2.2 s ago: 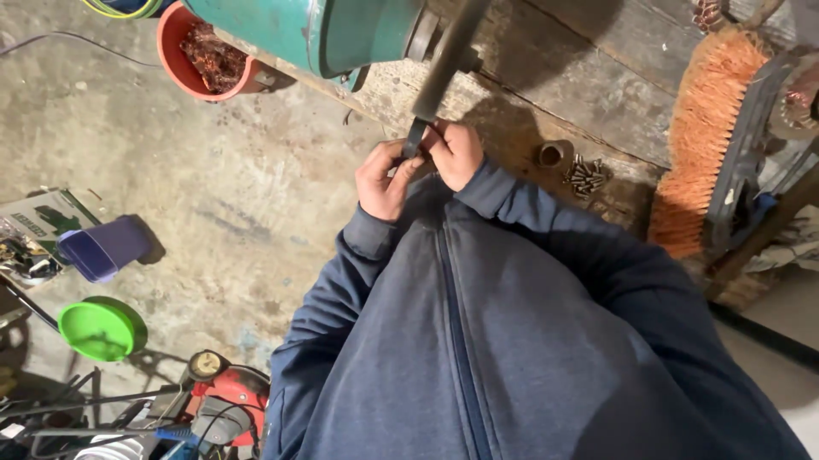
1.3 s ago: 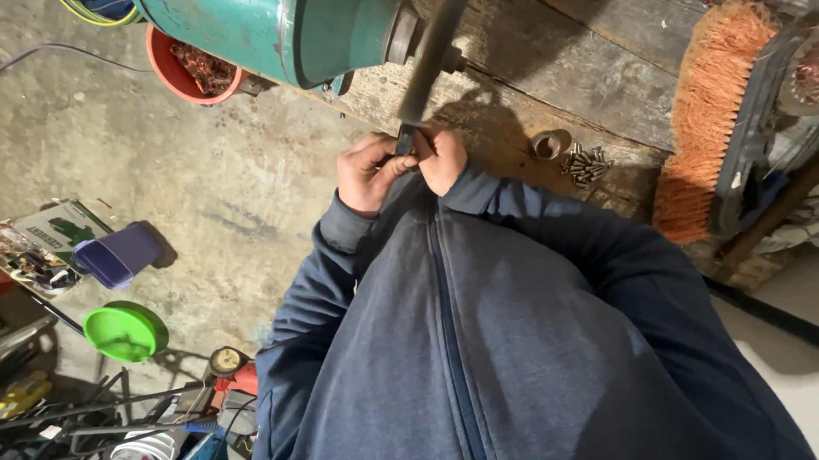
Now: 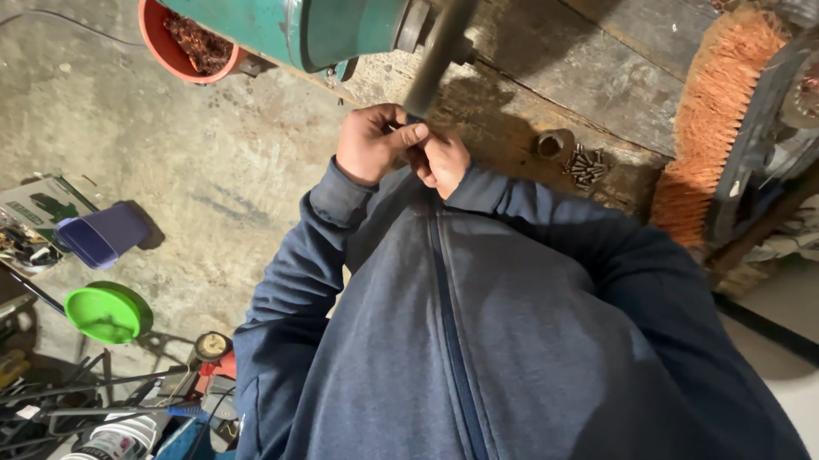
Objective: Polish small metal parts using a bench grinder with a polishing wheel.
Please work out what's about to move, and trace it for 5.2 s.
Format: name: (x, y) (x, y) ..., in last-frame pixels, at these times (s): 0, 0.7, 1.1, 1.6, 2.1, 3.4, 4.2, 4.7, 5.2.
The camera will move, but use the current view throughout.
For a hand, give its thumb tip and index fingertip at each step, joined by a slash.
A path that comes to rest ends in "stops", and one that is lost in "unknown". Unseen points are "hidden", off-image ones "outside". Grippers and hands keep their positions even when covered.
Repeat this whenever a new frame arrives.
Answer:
small metal ring: (412, 124) (415, 140) (416, 138) (415, 135) (414, 123) (419, 137) (417, 127) (420, 141) (419, 137)
left hand: (422, 127)/(412, 140) (424, 164)/(419, 153) (424, 160)/(417, 146) (422, 154)/(414, 147) (419, 131)/(411, 140) (426, 159)/(414, 147) (421, 140)/(405, 138) (428, 167)/(422, 152) (430, 160)/(417, 150)
right hand: (422, 124)/(415, 144) (420, 133)/(420, 136) (414, 131)/(408, 134) (414, 129)/(407, 147) (419, 130)/(407, 138) (414, 135)/(408, 145) (426, 131)/(417, 140) (421, 127)/(416, 125) (417, 132)/(414, 140)

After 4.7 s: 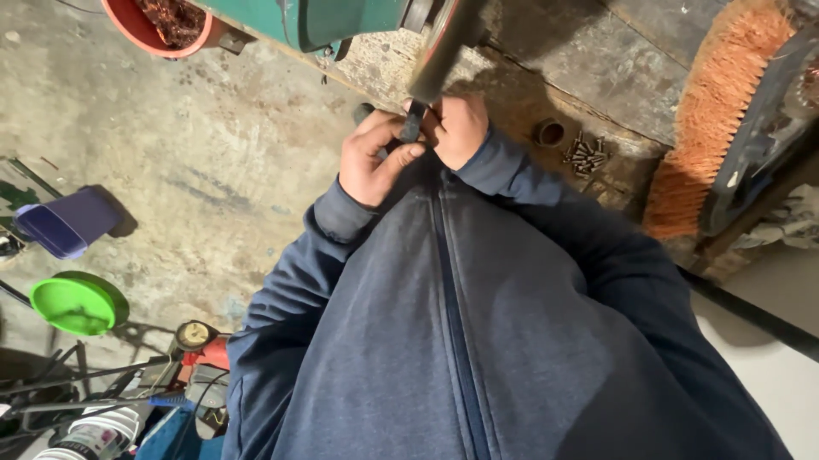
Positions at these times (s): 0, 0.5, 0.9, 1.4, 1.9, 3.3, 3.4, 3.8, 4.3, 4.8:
left hand: (423, 150)/(417, 135) (424, 143)/(410, 132) (422, 128)/(408, 128) (418, 144)/(407, 142) (422, 146)/(416, 134) (417, 154)/(413, 142) (420, 166)/(416, 142) (422, 149)/(418, 136) (428, 137)/(421, 129) (425, 130)/(416, 132)
right hand: (414, 108)/(409, 106) (408, 113)/(405, 122) (406, 119)/(400, 119) (410, 114)/(409, 121) (404, 105)/(411, 116) (412, 115)/(415, 121) (408, 119)/(421, 125) (407, 116)/(409, 125) (409, 127)/(404, 130) (422, 117)/(411, 130)

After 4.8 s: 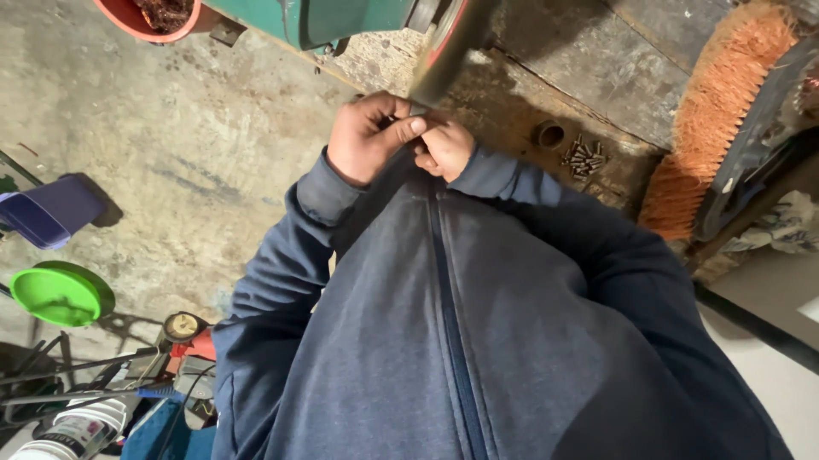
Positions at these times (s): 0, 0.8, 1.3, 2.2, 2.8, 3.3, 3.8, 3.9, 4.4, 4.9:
small metal ring: (417, 111) (416, 119) (418, 113) (415, 98) (409, 150) (414, 118) (415, 115) (417, 107) (418, 102) (410, 100)
left hand: (420, 125)/(410, 126) (422, 144)/(413, 133) (425, 130)/(407, 129) (422, 104)/(407, 115) (410, 183)/(400, 165) (419, 146)/(415, 133) (425, 134)/(413, 124) (425, 121)/(408, 122) (424, 115)/(407, 119) (419, 111)/(408, 118)
right hand: (416, 111)/(405, 124) (412, 113)/(405, 115) (413, 115)/(403, 122) (415, 112)/(415, 129) (401, 138)/(412, 128) (404, 114)/(408, 123) (402, 117)/(395, 116) (409, 114)/(403, 119) (418, 122)/(404, 117) (410, 107)/(402, 116)

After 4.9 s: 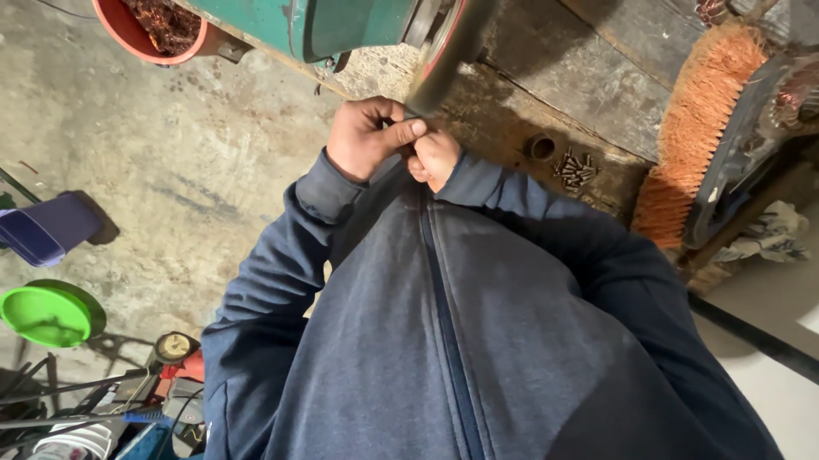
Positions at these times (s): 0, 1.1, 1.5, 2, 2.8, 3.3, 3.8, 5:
small metal ring: (411, 116) (417, 138) (417, 137) (417, 137) (414, 127) (410, 125) (419, 167) (418, 128)
left hand: (420, 126)/(409, 133) (423, 159)/(419, 145) (425, 155)/(423, 139) (423, 155)/(417, 148) (418, 136)/(409, 139) (416, 139)/(407, 138) (416, 199)/(410, 181) (429, 144)/(414, 146)
right hand: (410, 123)/(402, 131) (411, 133)/(402, 134) (406, 140)/(398, 132) (420, 130)/(419, 120) (413, 128)/(408, 124) (413, 126)/(409, 127) (412, 156)/(434, 155) (413, 129)/(406, 128)

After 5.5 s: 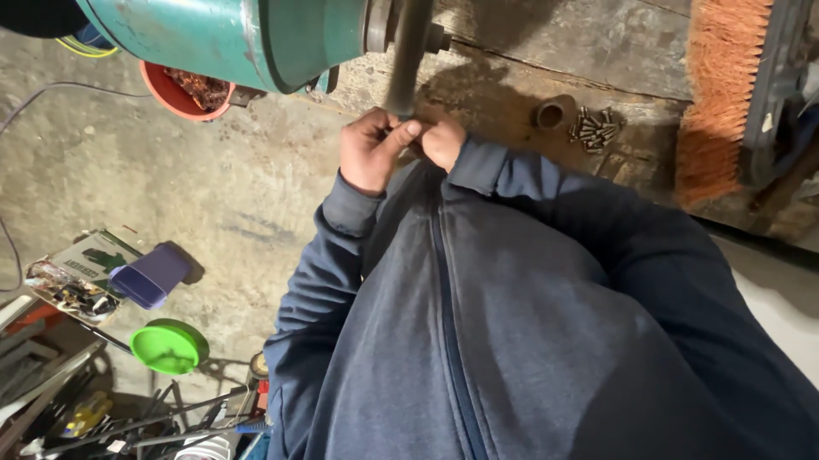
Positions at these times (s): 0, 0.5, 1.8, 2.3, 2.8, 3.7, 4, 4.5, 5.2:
small metal ring: (404, 120) (402, 120) (409, 150) (411, 143) (408, 129) (414, 156) (410, 154) (407, 132) (412, 134)
left hand: (415, 127)/(403, 134) (412, 131)/(398, 135) (410, 179)/(414, 167) (413, 169)/(416, 156) (412, 146)/(408, 149) (411, 183)/(414, 173) (410, 182)/(414, 170) (407, 149)/(411, 147) (408, 152)/(405, 147)
right hand: (400, 123)/(389, 123) (399, 126)/(389, 126) (414, 140)/(416, 147) (406, 126)/(408, 118) (404, 122)/(400, 116) (407, 136)/(416, 135) (402, 140)/(409, 134) (403, 131)/(407, 129) (400, 122)/(404, 114)

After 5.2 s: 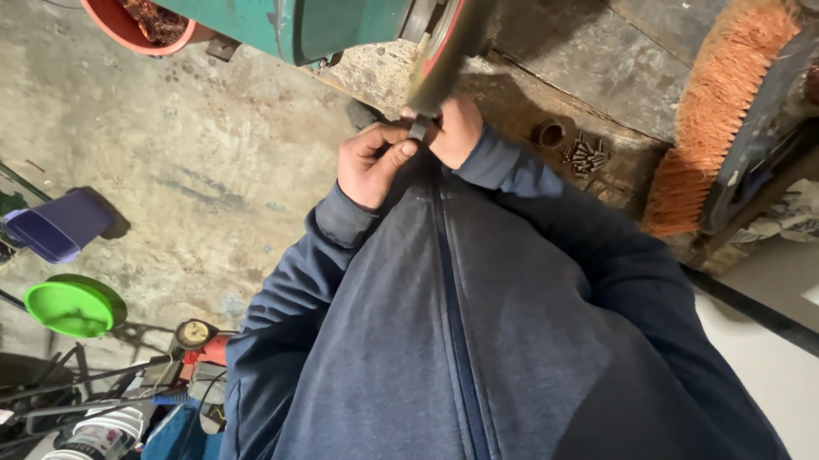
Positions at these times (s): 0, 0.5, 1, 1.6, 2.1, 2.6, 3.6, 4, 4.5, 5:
small metal ring: (418, 128) (413, 123) (417, 120) (410, 120) (400, 129) (419, 134) (416, 130) (425, 136) (422, 123) (432, 118)
left hand: (414, 147)/(411, 141) (411, 141)/(407, 138) (414, 137)/(408, 139) (405, 136)/(402, 136) (405, 148)/(401, 139) (427, 148)/(427, 137) (421, 149)/(415, 136) (404, 135)/(420, 146) (397, 121)/(414, 124) (407, 119)/(422, 130)
right hand: (406, 113)/(411, 105) (397, 125)/(400, 110) (397, 119)/(397, 110) (399, 119)/(395, 116) (408, 131)/(421, 129) (413, 125)/(409, 118) (415, 120)/(416, 126) (438, 130)/(427, 139) (441, 106)/(424, 124) (463, 106)/(438, 119)

